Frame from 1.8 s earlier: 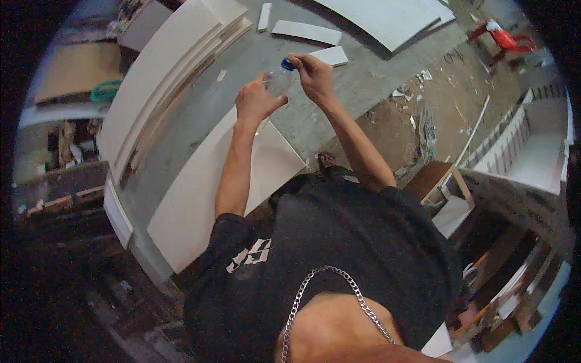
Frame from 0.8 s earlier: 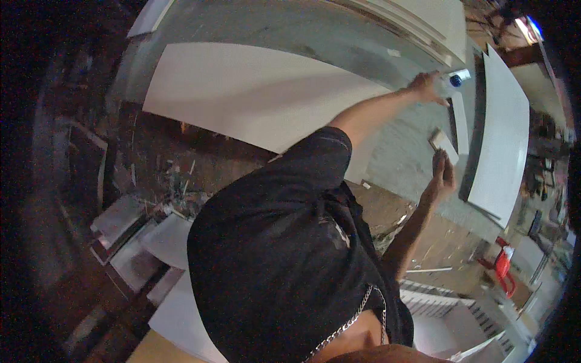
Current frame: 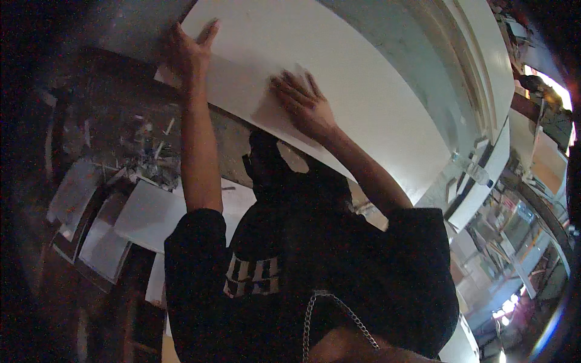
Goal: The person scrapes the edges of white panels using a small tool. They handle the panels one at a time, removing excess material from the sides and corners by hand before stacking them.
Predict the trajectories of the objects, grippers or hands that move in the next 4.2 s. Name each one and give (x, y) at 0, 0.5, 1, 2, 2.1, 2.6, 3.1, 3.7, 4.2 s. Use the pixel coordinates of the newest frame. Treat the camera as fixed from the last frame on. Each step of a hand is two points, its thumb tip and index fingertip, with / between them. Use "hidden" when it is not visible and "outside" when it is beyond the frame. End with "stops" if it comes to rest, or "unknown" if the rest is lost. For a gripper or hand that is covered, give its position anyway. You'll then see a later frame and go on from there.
small crumpled brownish rag: hidden hidden hidden (261, 21) (262, 15) (265, 33) (255, 7) (260, 3) (258, 2)
left hand: (219, 24)/(179, 20) (226, 11)/(184, 4) (218, 14)/(174, 11) (227, 29)/(187, 18) (228, 27)/(188, 17) outside outside outside outside
right hand: (288, 103)/(276, 88) (283, 101)/(276, 71) (327, 142)/(314, 136) (269, 23)/(265, 18) (269, 23)/(266, 17) (272, 34)/(270, 29) (266, 18)/(258, 15) (270, 10)/(262, 8) (267, 5)/(257, 2)

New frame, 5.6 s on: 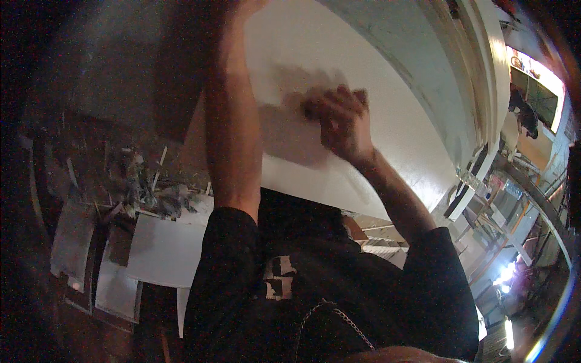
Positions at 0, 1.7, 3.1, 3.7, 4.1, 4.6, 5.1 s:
small crumpled brownish rag: (310, 109) (328, 64) (339, 133) (344, 125) (337, 127) (363, 138) (352, 134)
right hand: (318, 116)/(311, 104) (323, 82)/(326, 75) (321, 141)/(329, 146) (337, 134)/(343, 140) (334, 131)/(340, 134) (352, 141)/(358, 145) (350, 141)/(358, 141)

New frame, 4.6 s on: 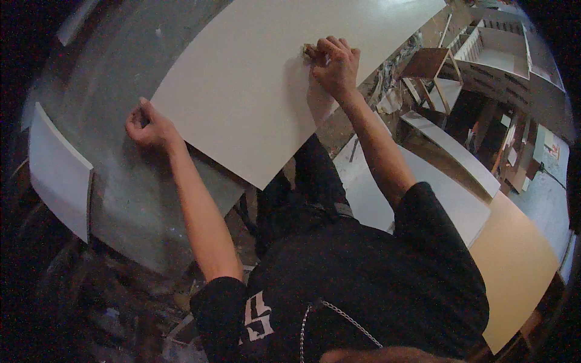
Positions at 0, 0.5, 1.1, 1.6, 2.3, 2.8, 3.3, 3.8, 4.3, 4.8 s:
small crumpled brownish rag: (310, 52) (303, 61) (322, 76) (371, 32) (363, 41) (337, 89) (413, 4) (362, 53) (271, 159) (291, 162)
left hand: (142, 102)/(138, 112) (141, 99)/(137, 108) (141, 109)/(138, 117) (139, 107)/(137, 115) (137, 112)/(134, 120) (130, 115)/(128, 122) (122, 131)/(115, 132) (114, 134)/(105, 132) (132, 101)/(122, 103) (166, 148)/(159, 147)
right hand: (309, 63)/(314, 59) (309, 63)/(311, 58) (334, 70)/(337, 68) (369, 41)/(370, 39) (367, 38)/(373, 43) (342, 89)/(346, 87) (416, 4)/(415, 8) outside/(422, 2) (276, 162)/(275, 160) (292, 167)/(291, 165)

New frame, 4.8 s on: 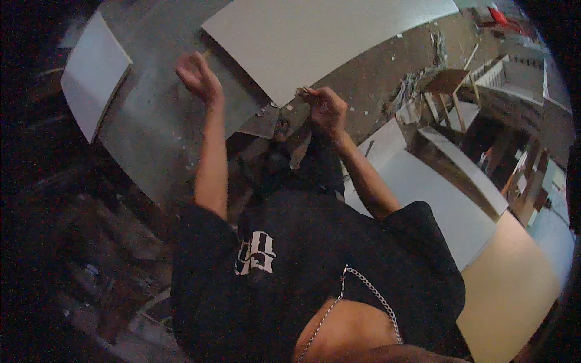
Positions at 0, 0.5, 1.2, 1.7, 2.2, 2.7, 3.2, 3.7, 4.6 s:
small crumpled brownish rag: (302, 93) (253, 75) (230, 36) (216, 15) (220, 13) (219, 16) (194, 42) (170, 50) (200, 39)
left hand: (195, 59)/(188, 61) (297, 102)/(297, 101) (302, 99)/(301, 97) (271, 108)/(253, 119) (249, 46)/(215, 69) (245, 51)/(209, 79) (241, 64)/(206, 92) (242, 60)/(207, 86) (238, 64)/(204, 90)
right hand: (302, 99)/(302, 94) (258, 77)/(249, 73) (292, 104)/(280, 102) (214, 28)/(213, 26) (217, 19)/(223, 12) (219, 14)/(218, 14) (198, 36)/(197, 34) (170, 53)/(174, 48) (211, 35)/(204, 33)

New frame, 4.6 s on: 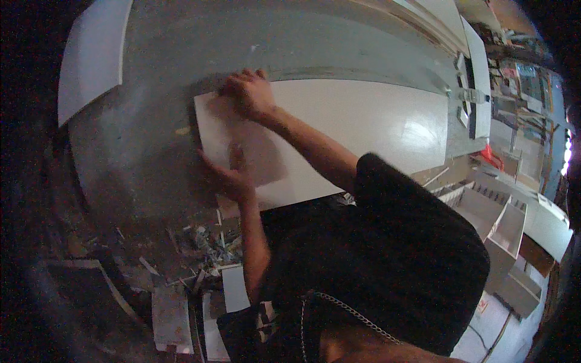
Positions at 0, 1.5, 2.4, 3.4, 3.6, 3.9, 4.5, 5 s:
small crumpled brownish rag: (223, 91) (363, 78) (373, 73) (426, 86) (434, 95) (431, 90) (429, 95) (425, 90)
left hand: (239, 146)/(199, 152) (211, 152)/(178, 159) (391, 108)/(379, 97) (376, 106)/(367, 96) (377, 106)/(368, 96) (411, 96)/(410, 82) (423, 84)/(422, 72) (423, 84)/(421, 72)
right hand: (234, 94)/(230, 88) (363, 81)/(363, 76) (374, 77)/(376, 74) (424, 86)/(426, 85) (435, 96)/(435, 95) (433, 92)/(433, 91) (432, 97)/(432, 95) (427, 93)/(428, 92)

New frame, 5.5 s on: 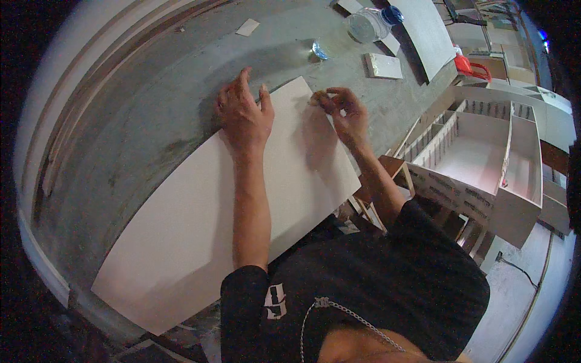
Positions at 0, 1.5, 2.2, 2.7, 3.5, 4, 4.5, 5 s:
small crumpled brownish rag: (318, 98) (281, 89) (307, 113) (295, 84) (320, 116) (329, 136) (315, 122) (354, 190)
left hand: (263, 88)/(248, 69) (266, 87)/(250, 68) (262, 87)/(247, 70) (263, 87)/(248, 72) (263, 88)/(247, 72) (255, 85)/(239, 71) (246, 80)/(228, 68) (241, 81)/(224, 70)
right hand: (325, 98)/(327, 95) (295, 85)/(297, 83) (313, 119)/(312, 110) (294, 90)/(300, 90) (326, 123)/(327, 121) (327, 137)/(333, 142) (316, 121)/(325, 125) (357, 195)/(359, 195)

